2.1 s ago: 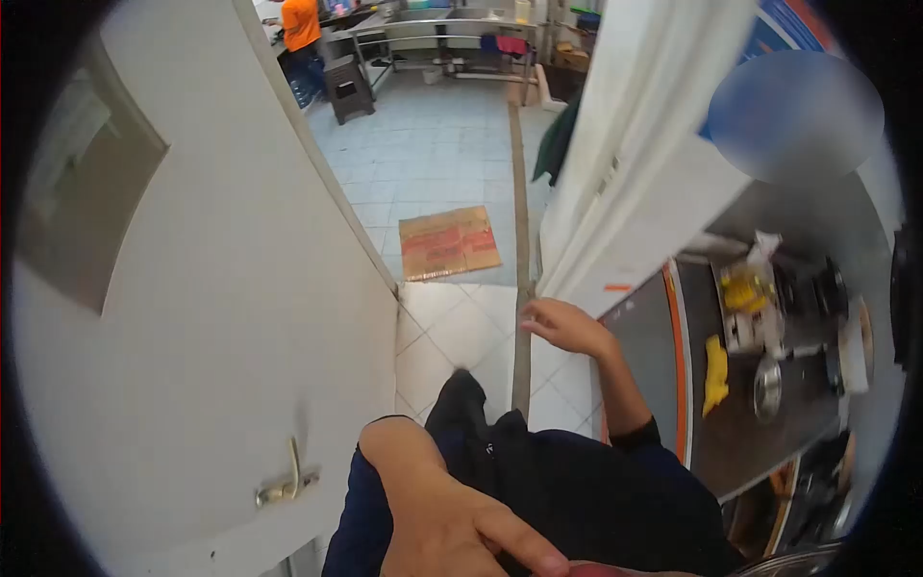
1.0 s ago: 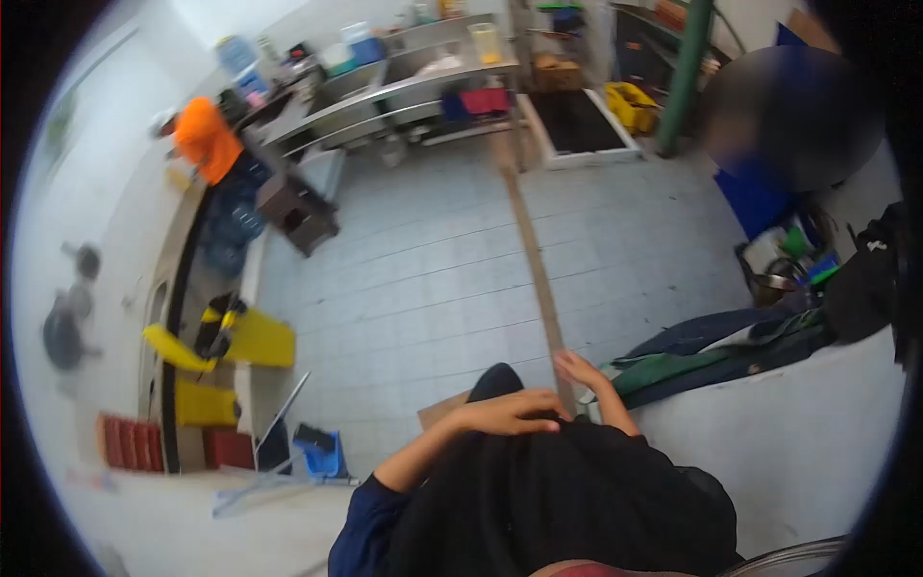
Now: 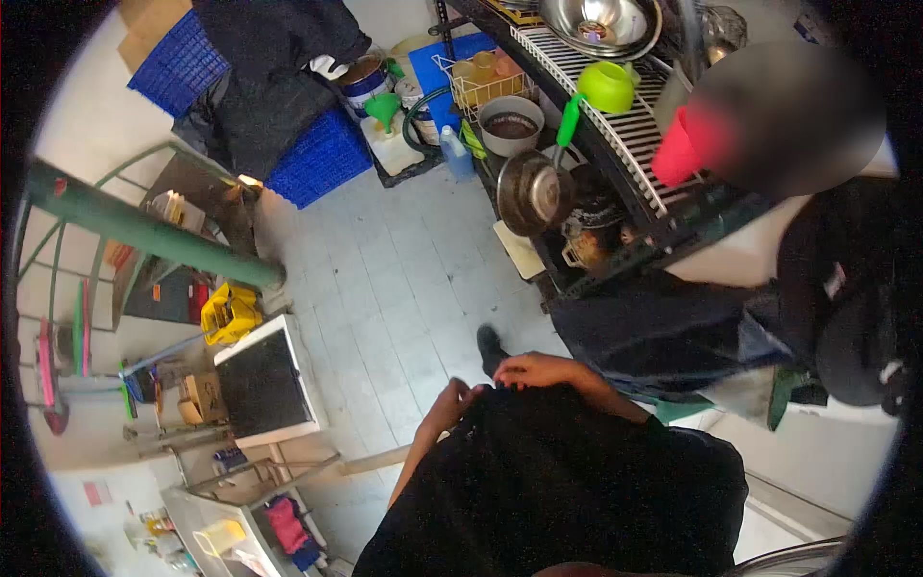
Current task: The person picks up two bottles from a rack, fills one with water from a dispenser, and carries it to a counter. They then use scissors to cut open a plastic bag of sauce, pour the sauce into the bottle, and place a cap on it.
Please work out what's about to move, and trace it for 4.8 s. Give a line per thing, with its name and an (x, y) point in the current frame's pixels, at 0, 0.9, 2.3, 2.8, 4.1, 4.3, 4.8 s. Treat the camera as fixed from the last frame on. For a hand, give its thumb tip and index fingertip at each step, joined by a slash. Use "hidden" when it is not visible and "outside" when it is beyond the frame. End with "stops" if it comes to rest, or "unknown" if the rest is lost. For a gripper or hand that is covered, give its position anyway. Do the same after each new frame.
yellow translucent squeeze bottle: hidden (422, 32) (406, 65) (399, 67) (427, 63) (434, 72) (423, 86)
yellow translucent squeeze bottle: hidden (473, 58) (473, 58) (462, 63) (470, 94) (445, 102) (425, 127)
left hand: (479, 388)/(468, 392) (373, 140)/(387, 135) (399, 74)/(409, 80) (388, 79)/(404, 86) (414, 51)/(436, 60) (429, 49)/(445, 65) (427, 66)/(446, 79)
right hand: (502, 378)/(497, 379) (420, 148)/(420, 151) (475, 71)/(490, 63) (481, 65)/(490, 69) (473, 116)/(466, 118) (442, 131)/(436, 126) (414, 165)/(409, 152)

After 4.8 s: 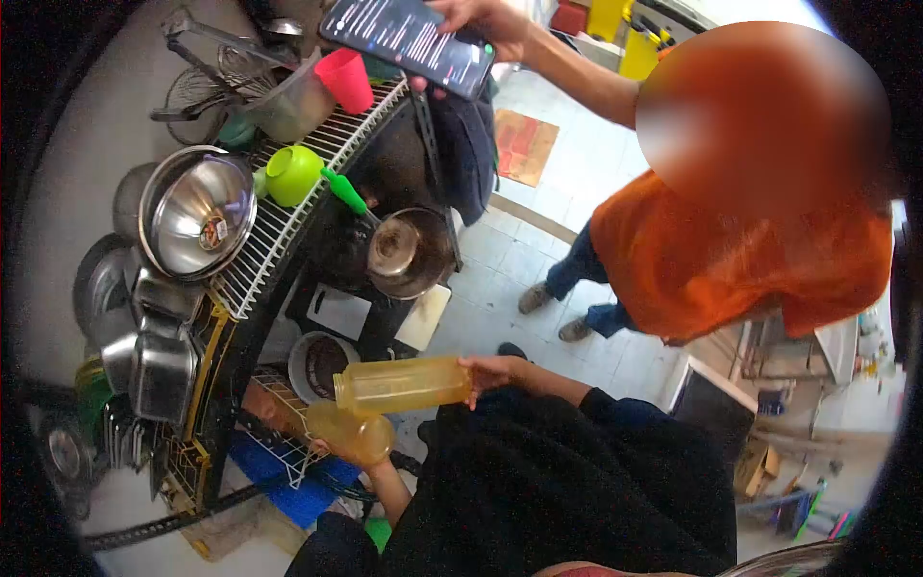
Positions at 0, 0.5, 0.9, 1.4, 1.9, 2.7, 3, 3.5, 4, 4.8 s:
yellow translucent squeeze bottle: (349, 433) (399, 414) (406, 421) (394, 432) (372, 445) (407, 434) (409, 425) hidden hidden hidden
yellow translucent squeeze bottle: (404, 385) (425, 356) (427, 358) (420, 376) (406, 389) (432, 365) (444, 365) (461, 377) (460, 396) (466, 277)
left hand: (319, 444)/(325, 410) (358, 421)/(359, 380) (368, 428)/(364, 391) (359, 446)/(352, 404) (341, 468)/(332, 427) (365, 457)/(363, 408) (366, 441)/(363, 406) unknown
right hand: (457, 359)/(442, 389) (495, 340)/(448, 336) (495, 335)/(445, 339) (491, 358)/(434, 356) (480, 379)/(425, 373) (511, 358)/(447, 358) (522, 351)/(459, 358) (527, 346)/(464, 365) (521, 379)/(465, 379) (536, 295)/(477, 294)

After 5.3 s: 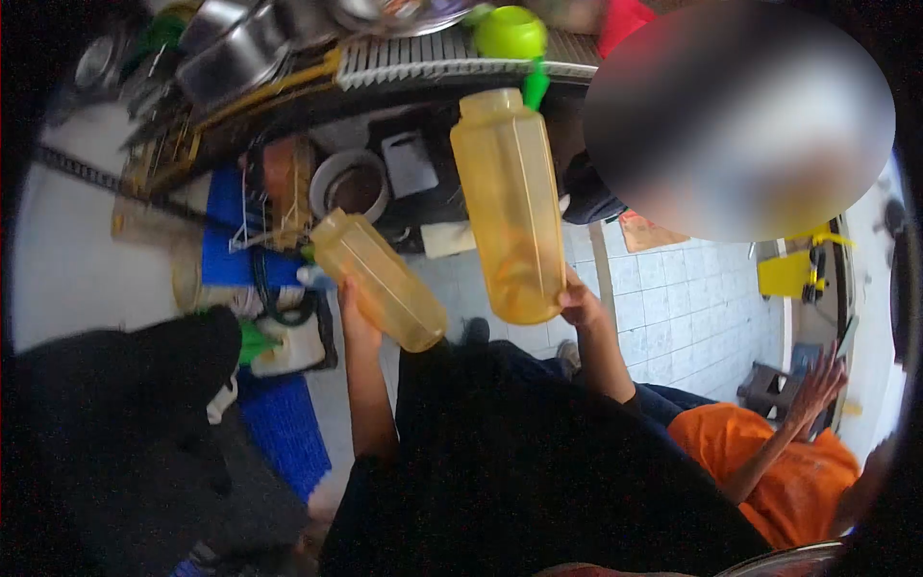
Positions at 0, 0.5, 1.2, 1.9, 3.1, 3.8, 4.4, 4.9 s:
yellow translucent squeeze bottle: (379, 281) (273, 249) outside (547, 81) (241, 261) (211, 225) (256, 194) (218, 186)
yellow translucent squeeze bottle: (509, 206) (401, 160) (570, 47) (678, 414) (503, 209) (452, 232) (413, 223) (314, 251)
left hand: (339, 278)/(355, 257) (203, 242)/(268, 193) outside (547, 159)/(524, 23) (262, 290)/(210, 260) (205, 223)/(192, 237) (265, 214)/(250, 200) (327, 280)/(319, 236)
right hand: (553, 300)/(524, 248) (454, 257)/(419, 211) (687, 129)/(544, 39) (675, 338)/(735, 279) (489, 282)/(483, 189) (416, 311)/(423, 250) (395, 305)/(425, 218) (360, 143)/(360, 110)

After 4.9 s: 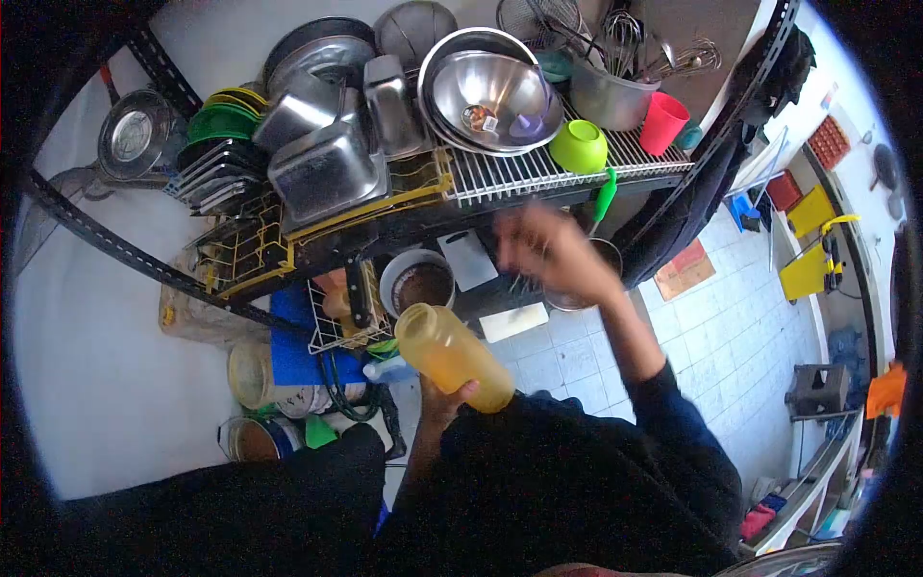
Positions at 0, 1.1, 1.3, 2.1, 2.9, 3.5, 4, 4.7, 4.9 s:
yellow translucent squeeze bottle: (454, 358) (793, 302) (807, 316) (844, 407) (870, 364) (861, 457) (847, 463) stops
purple bottle cap: (528, 127) (810, 337) (801, 360) (793, 459) (862, 403) (829, 479) stops
left hand: (477, 383)/(451, 343) (786, 282)/(775, 285) (804, 296)/(794, 306) (835, 410)/(839, 404) (869, 358)/(863, 364) (854, 459)/(859, 455) (840, 464)/(844, 462) (836, 505)/(831, 508) (797, 521)/(792, 523)
right hand: (510, 267)/(504, 237) (816, 341)/(817, 324) (808, 363)/(808, 351) (805, 457)/(801, 456) (870, 408)/(869, 401) (835, 474)/(838, 478) (835, 491)/(835, 493) (790, 533)/(790, 529) (796, 529)/(796, 523)

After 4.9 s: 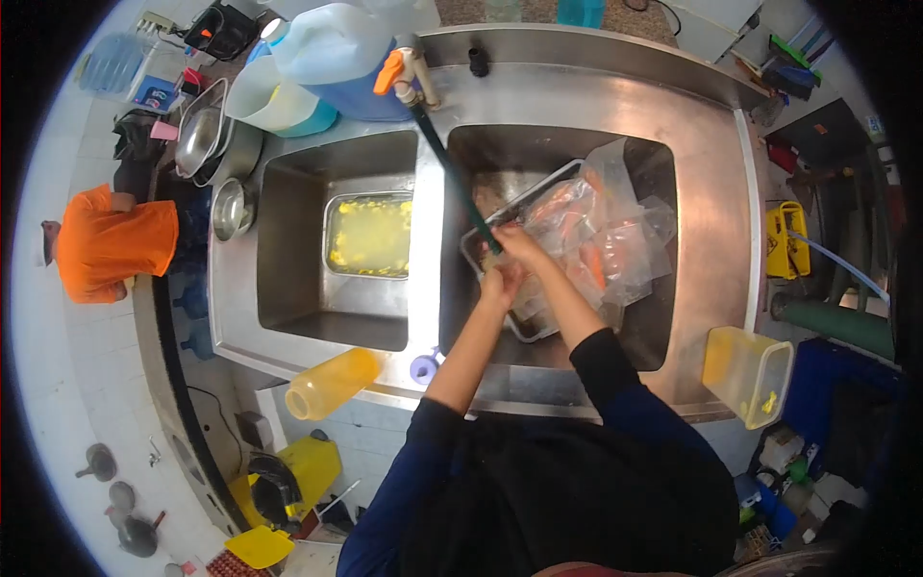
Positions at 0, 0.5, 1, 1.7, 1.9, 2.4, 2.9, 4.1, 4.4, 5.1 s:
yellow translucent squeeze bottle: (333, 384) (333, 384) (333, 384) (333, 384) (333, 384) (333, 384) (332, 383) (181, 406) (169, 367) (151, 325)
purple bottle cap: (424, 369) (424, 369) (424, 369) (424, 369) (421, 369) (351, 490) (267, 471) (188, 416) (164, 400) (149, 334)
left hand: (492, 254)/(505, 255) (497, 248)/(508, 240) (576, 296)/(585, 286) (459, 472)/(449, 455) (388, 490)/(374, 478) (306, 498)/(327, 488) (245, 477)/(250, 469) (171, 420)/(173, 417) (151, 404)/(152, 399) (132, 332)/(135, 333)
right hand: (492, 225)/(486, 238) (518, 232)/(508, 234) (586, 289)/(580, 291) (498, 378)/(495, 356) (409, 408)/(396, 387) (336, 531)/(316, 516) (289, 397)/(287, 404) (162, 417)/(158, 427) (147, 379)/(146, 382) (131, 331)/(125, 318)

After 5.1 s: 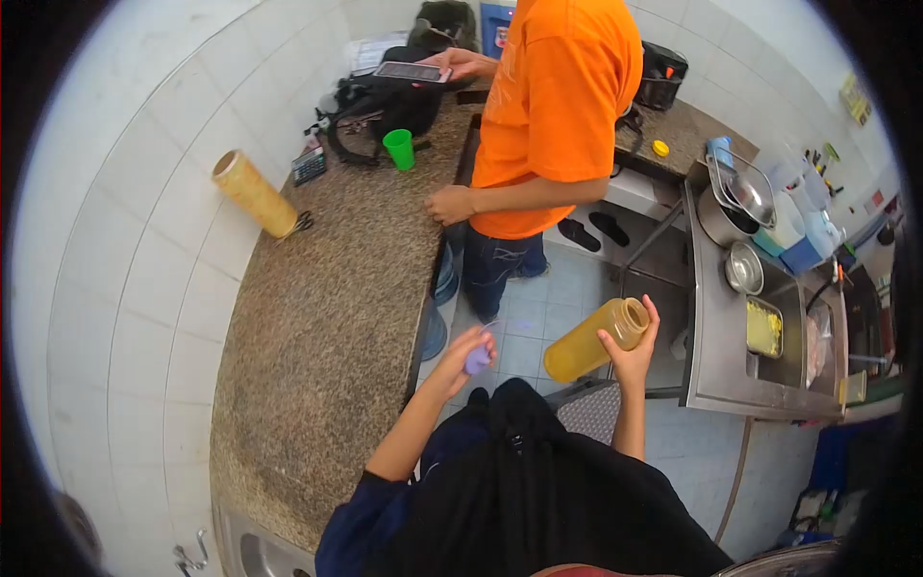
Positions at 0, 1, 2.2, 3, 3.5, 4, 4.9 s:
yellow translucent squeeze bottle: (596, 340) (694, 217) (561, 132) (534, 78) (536, 76) (526, 69) (516, 72)
purple bottle cap: (477, 358) (657, 233) (586, 114) (560, 65) (536, 53) (526, 55) (520, 58)
light pink plastic cup: hidden (544, 84) (544, 84) (586, 86) stops
left hand: (485, 334)/(486, 340) (662, 216)/(664, 229) (591, 115)/(575, 111) (561, 68)/(543, 59) (550, 53)/(540, 55) (533, 55)/(522, 56) (526, 60)/(506, 55)
right hand: (601, 332)/(649, 297) (708, 195)/(712, 177) (576, 83)/(571, 72) (587, 98)/(595, 88) (545, 67)/(549, 59) (525, 62)/(542, 49) (517, 65)/(528, 53)

